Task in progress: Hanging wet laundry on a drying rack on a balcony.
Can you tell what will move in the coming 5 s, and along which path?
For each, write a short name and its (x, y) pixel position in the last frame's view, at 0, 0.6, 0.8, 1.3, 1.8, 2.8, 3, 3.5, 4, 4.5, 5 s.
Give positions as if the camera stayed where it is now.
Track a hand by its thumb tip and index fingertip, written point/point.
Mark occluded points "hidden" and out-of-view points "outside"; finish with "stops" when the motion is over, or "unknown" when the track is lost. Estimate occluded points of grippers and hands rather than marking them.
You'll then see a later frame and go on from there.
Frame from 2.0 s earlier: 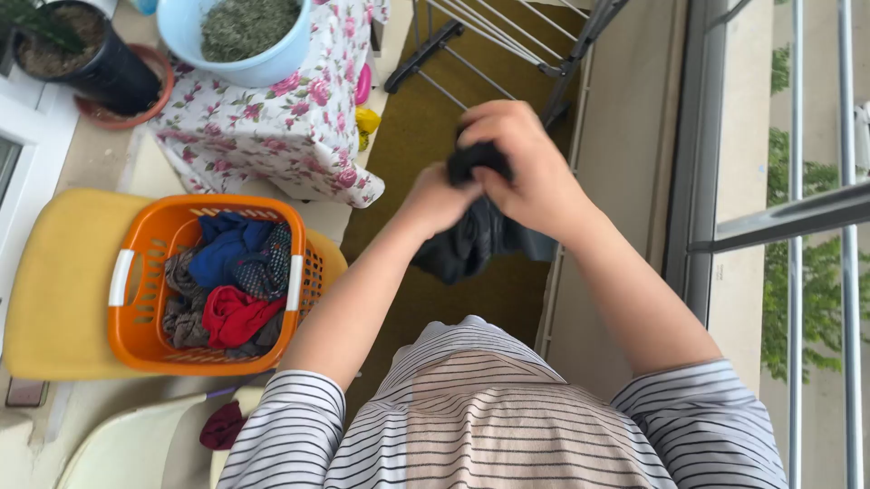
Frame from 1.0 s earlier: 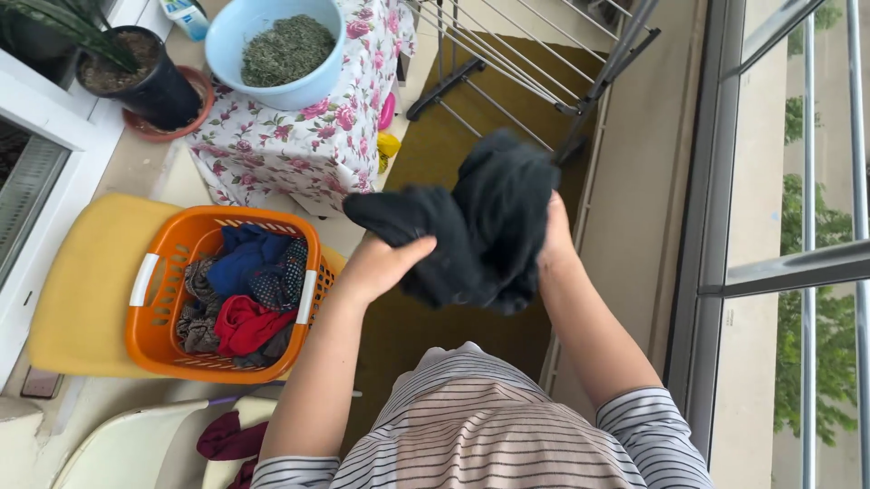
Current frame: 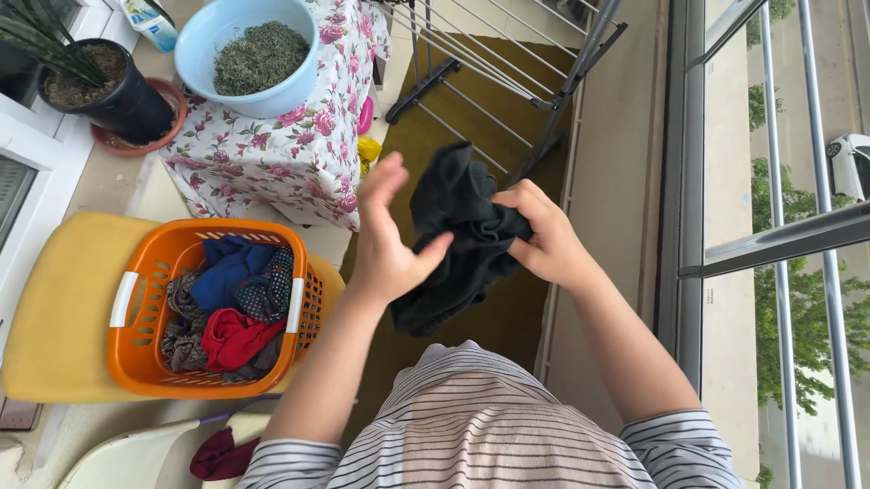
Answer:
dark long-sleeved shirt with floral print: (459, 242) (493, 240) (467, 221) (413, 215) (460, 239) (467, 231) (484, 217) (506, 248) (515, 217) (459, 213) (465, 225)
left hand: (447, 235)/(402, 166) (494, 191)/(494, 171) (459, 150)/(457, 137) (265, 117)/(272, 109) (346, 223)/(349, 214) (308, 196)/(331, 199) (323, 214)/(341, 219) (353, 274)/(360, 282) (349, 255)/(340, 264) (274, 192)/(288, 186) (314, 194)/(321, 187)
right hand: (495, 237)/(491, 206) (496, 236)/(504, 166) (513, 231)/(512, 205) (597, 187)/(596, 182) (578, 221)/(592, 215) (673, 133)/(659, 122) (679, 135)/(659, 127) (659, 144)/(645, 133) (654, 106)/(644, 92) (641, 167)/(630, 149) (630, 152)/(620, 145)

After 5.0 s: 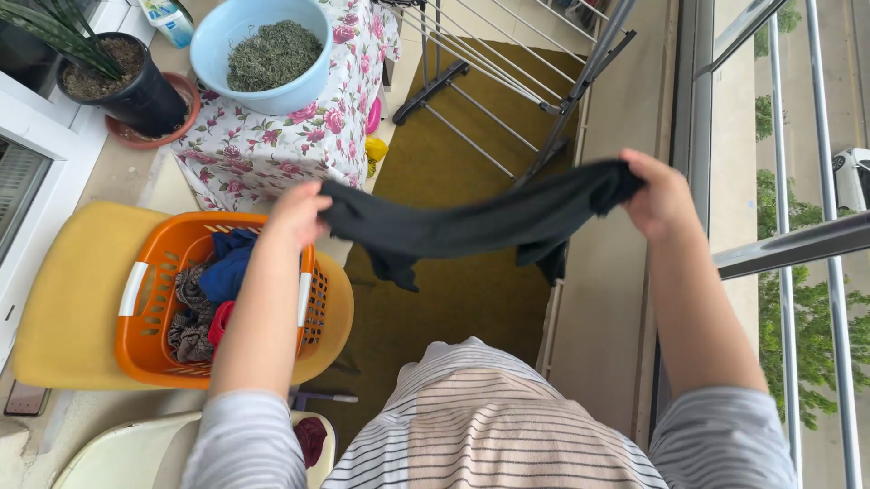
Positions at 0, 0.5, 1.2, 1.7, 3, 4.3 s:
dark long-sleeved shirt with floral print: (476, 227) (480, 123) (515, 132) outside outside outside
left hand: (327, 192)/(333, 185) (342, 215)/(344, 212) (305, 36)/outside outside outside outside
right hand: (641, 159)/(632, 152) (624, 206)/(609, 200) (720, 51)/outside outside outside outside

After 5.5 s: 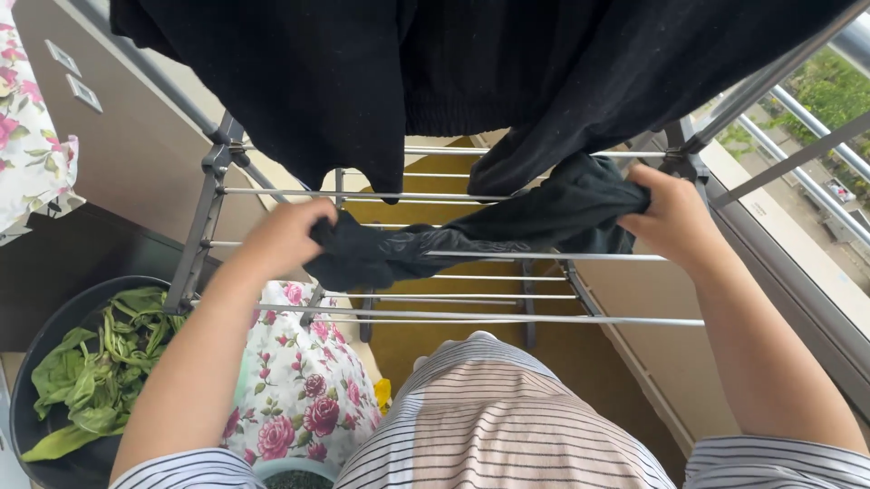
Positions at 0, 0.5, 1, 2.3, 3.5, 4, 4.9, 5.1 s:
dark long-sleeved shirt with floral print: (476, 234) (456, 214) (471, 246) (459, 328) (475, 338) (472, 323) (452, 339) (432, 322)
left hand: (329, 242)/(324, 223) (312, 162)/(282, 147) (284, 199)/(277, 202) (370, 378)/(367, 355) (272, 294)/(261, 291) (305, 326)/(285, 321) (245, 270)/(245, 272) (253, 247)/(243, 253)
right hand: (622, 222)/(626, 195) (615, 189)/(634, 184) (638, 237)/(665, 205) (603, 388)/(541, 357) (662, 360)/(636, 342) (619, 345)/(602, 339) (673, 346)/(651, 332) (640, 341)/(626, 334)

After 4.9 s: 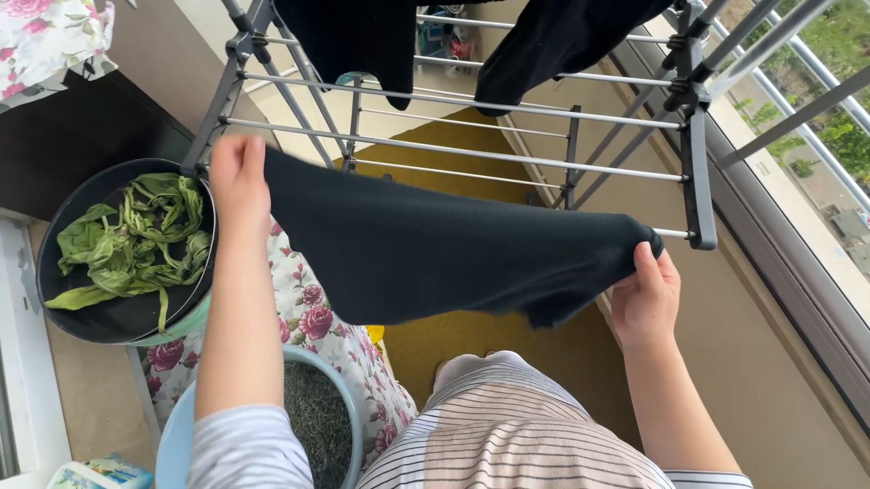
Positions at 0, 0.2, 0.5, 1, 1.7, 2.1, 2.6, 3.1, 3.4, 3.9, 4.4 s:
dark long-sleeved shirt with floral print: (442, 251) (426, 236) (434, 236) (450, 248) stops
left hand: (257, 141)/(256, 145) (266, 125)/(256, 131) (268, 178)/(249, 174) (341, 250)/(338, 249) outside outside outside outside outside outside outside
right hand: (642, 246)/(624, 235) (614, 246)/(602, 240) (578, 267)/(585, 285) (575, 283)/(588, 289) (551, 480)/(546, 474) outside outside outside outside outside outside

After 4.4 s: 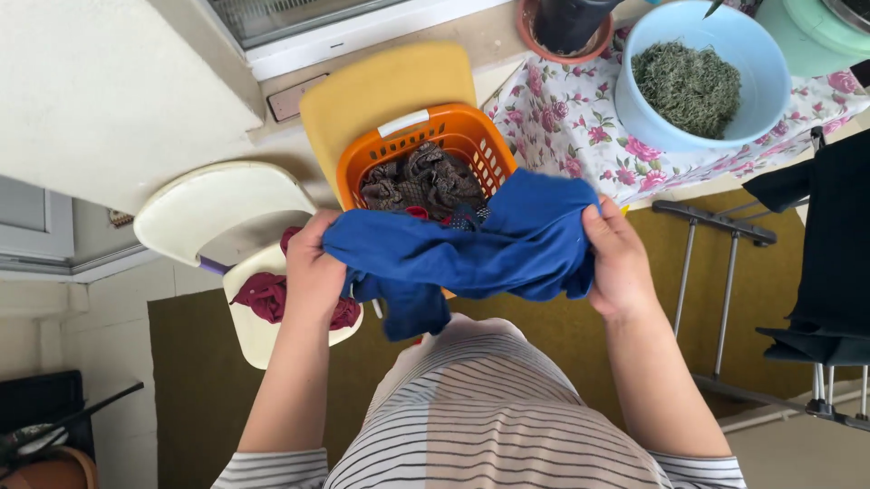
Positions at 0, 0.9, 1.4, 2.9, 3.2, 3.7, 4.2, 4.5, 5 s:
blue long-sleeved shirt: (462, 251) (218, 338) (97, 264) (32, 266) (95, 268) (109, 247) (10, 286) (105, 263) (193, 309)
left hand: (356, 232)/(357, 225) outside/(25, 309) outside (27, 223)/(63, 203) (63, 253)/(74, 232) (68, 247)/(84, 240) outside/(30, 246) (37, 221)/(50, 203) (92, 185)/(96, 184)
right hand: (592, 209)/(578, 190) (374, 264)/(382, 256) (242, 213)/(257, 209) (147, 189)/(153, 211) (157, 248)/(136, 241) (200, 229)/(186, 204) (140, 283)/(134, 261) (239, 288)/(233, 257) (411, 436)/(405, 422)

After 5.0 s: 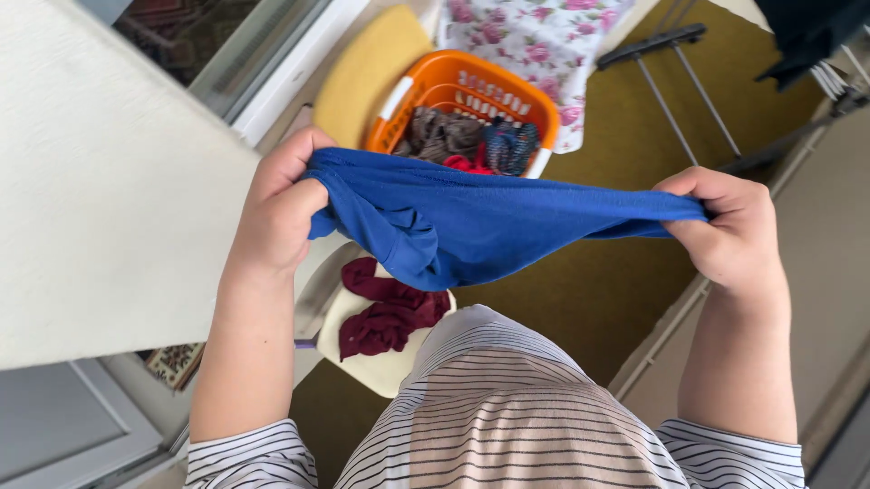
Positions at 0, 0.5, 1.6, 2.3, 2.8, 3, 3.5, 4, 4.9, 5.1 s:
blue long-sleeved shirt: (469, 217) (710, 246) outside (799, 236) (792, 210) (811, 208) (763, 239) (738, 252) (754, 237) outside
left hand: (328, 184)/(336, 175) (679, 158)/(645, 148) (796, 250)/(799, 237) (656, 180)/(620, 172) (619, 122)/(625, 105) (626, 117)/(632, 107) (601, 150)/(596, 128) (572, 124)/(566, 116) (621, 101)/(644, 94) outside
right hand: (672, 215)/(660, 208) outside outside outside outside outside outside outside outside outside

